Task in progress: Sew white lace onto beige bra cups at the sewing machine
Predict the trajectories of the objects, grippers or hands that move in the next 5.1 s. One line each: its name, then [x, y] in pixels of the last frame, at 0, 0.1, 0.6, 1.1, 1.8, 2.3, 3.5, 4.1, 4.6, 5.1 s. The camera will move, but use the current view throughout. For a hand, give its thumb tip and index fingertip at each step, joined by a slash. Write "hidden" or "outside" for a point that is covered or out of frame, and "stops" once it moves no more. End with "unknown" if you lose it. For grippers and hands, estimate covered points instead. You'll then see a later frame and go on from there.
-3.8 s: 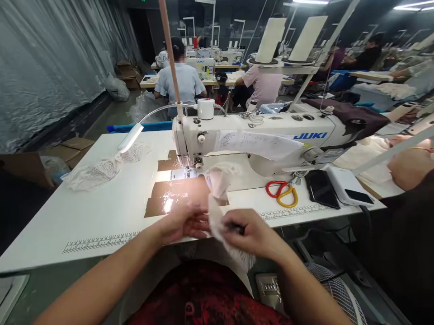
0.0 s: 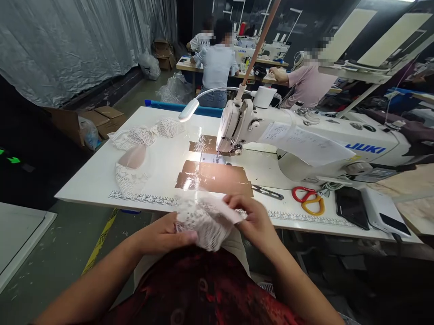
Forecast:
beige bra cup with white lace: [207, 222] [216, 233] [213, 219] [215, 204] [207, 182] [212, 187] [207, 200] [196, 175] [198, 166] [206, 180]
left hand: [197, 234]/[206, 231] [205, 242]/[217, 212] [207, 216]/[210, 214] [215, 193]/[216, 184] [212, 185]/[217, 184] [192, 196]/[195, 187] [209, 186]/[204, 189] [197, 159]/[191, 165] [223, 174]/[215, 178] [216, 170]/[219, 168]
right hand: [230, 217]/[234, 215] [217, 229]/[219, 226] [224, 207]/[221, 190] [223, 191]/[223, 199] [218, 178]/[218, 187] [216, 179]/[219, 182] [210, 181]/[210, 186] [225, 172]/[223, 175] [226, 168]/[219, 169] [226, 174]/[218, 175]

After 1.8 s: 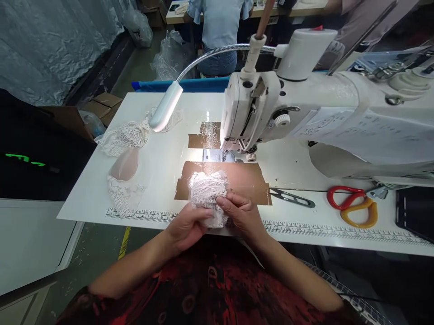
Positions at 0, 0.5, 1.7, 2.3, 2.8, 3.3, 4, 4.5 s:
beige bra cup with white lace: [209, 196] [214, 205] [209, 223] [192, 192] [199, 168] [210, 184] [206, 161] [204, 160]
left hand: [212, 210]/[221, 199] [184, 233]/[189, 217] [208, 210]/[203, 212] [189, 177]/[184, 182] [230, 179]/[221, 183] [220, 175]/[225, 170] [219, 163]/[225, 161] [218, 164]/[223, 155]
right hand: [220, 199]/[221, 208] [217, 202]/[222, 202] [209, 204]/[211, 208] [229, 189]/[228, 189] [233, 172]/[224, 173] [234, 177]/[224, 177] [234, 175]/[222, 170] [233, 173]/[223, 168]

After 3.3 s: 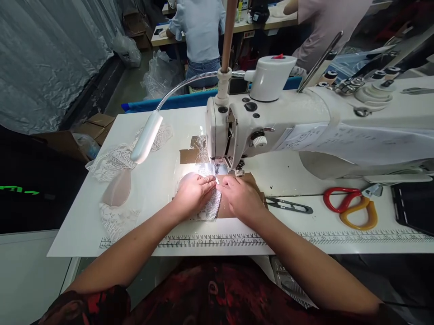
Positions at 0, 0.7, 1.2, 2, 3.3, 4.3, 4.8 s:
beige bra cup with white lace: [205, 199] [199, 175] [198, 174] [174, 194] [132, 202] [137, 199] [137, 199]
beige bra cup with white lace: [119, 200] [119, 200] [119, 200] [118, 209] [300, 228] [211, 254] [203, 250]
left hand: [214, 190]/[218, 183] [212, 178]/[218, 174] [211, 178]/[215, 168] [94, 207]/[95, 212] [167, 232]/[163, 205] [190, 277]/[200, 243] [171, 233]/[190, 227]
right hand: [229, 190]/[219, 190] [228, 187]/[216, 183] [227, 186]/[217, 181] [220, 188]/[215, 181] [292, 316]/[283, 280] [215, 254]/[216, 223] [218, 248]/[223, 249]

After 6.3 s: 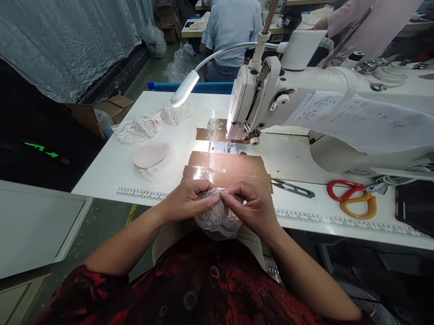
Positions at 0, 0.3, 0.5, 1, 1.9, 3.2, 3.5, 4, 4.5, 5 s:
beige bra cup with white lace: [218, 215] [222, 213] [223, 211] [178, 144] [211, 155] [211, 147] [209, 163] [212, 177] [215, 176] [216, 174]
left hand: [219, 199]/[220, 199] [221, 195]/[223, 195] [224, 192]/[221, 195] [183, 132]/[179, 140] [228, 159]/[229, 160] [221, 150]/[226, 145] [209, 171]/[216, 174] [221, 169]/[222, 160] [222, 160]/[227, 158] [223, 158]/[229, 153]
right hand: [223, 193]/[226, 199] [225, 190]/[225, 194] [225, 187]/[228, 193] [251, 167]/[247, 169] [238, 165]/[228, 163] [239, 165]/[227, 158] [237, 164]/[227, 159] [233, 165]/[226, 161] [237, 165]/[226, 159] [240, 163]/[230, 158]

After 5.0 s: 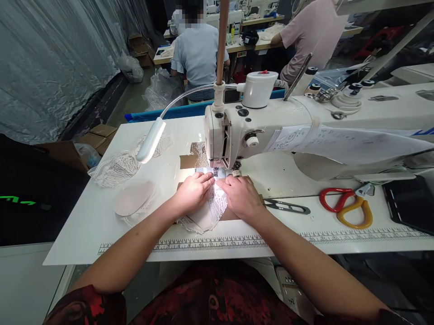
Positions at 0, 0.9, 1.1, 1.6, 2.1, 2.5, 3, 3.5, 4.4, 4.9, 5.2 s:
beige bra cup with white lace: [207, 206] [202, 198] [201, 199] [197, 197] [197, 196] [196, 196] [197, 197] [199, 195] [193, 179] [190, 173] [191, 172]
left hand: [211, 189]/[216, 180] [210, 196]/[207, 198] [207, 194]/[205, 199] [204, 204]/[218, 201] [204, 206]/[218, 202] [208, 205]/[220, 200] [205, 202]/[215, 190] [203, 197]/[216, 186] [204, 188]/[216, 183] [202, 179]/[215, 174] [202, 179]/[214, 173]
right hand: [229, 189]/[218, 184] [234, 191]/[223, 188] [232, 194]/[221, 194] [232, 202]/[223, 205] [233, 202]/[224, 206] [232, 203]/[220, 202] [233, 203]/[223, 204] [231, 201]/[222, 202] [226, 190]/[217, 185] [228, 188]/[216, 181] [229, 188]/[215, 181]

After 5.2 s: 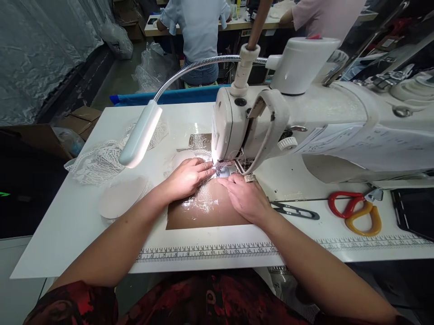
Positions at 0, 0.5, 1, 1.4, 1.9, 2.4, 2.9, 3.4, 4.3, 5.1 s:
beige bra cup with white lace: [190, 170] [190, 171] [196, 193] stops
left hand: [202, 177]/[216, 171] [202, 177]/[215, 170] [209, 187]/[209, 183] [212, 190]/[217, 182] [214, 191]/[219, 178] [212, 191]/[217, 180] [213, 195]/[219, 184] [201, 180]/[201, 176] [202, 191]/[202, 185] [204, 191]/[203, 189]
right hand: [232, 189]/[217, 180] [233, 188]/[217, 180] [233, 187]/[221, 182] [231, 187]/[219, 181] [230, 188]/[220, 183] [225, 198]/[217, 195] [220, 207]/[215, 206] [225, 192]/[219, 189] [222, 197]/[218, 193] [227, 192]/[222, 190]

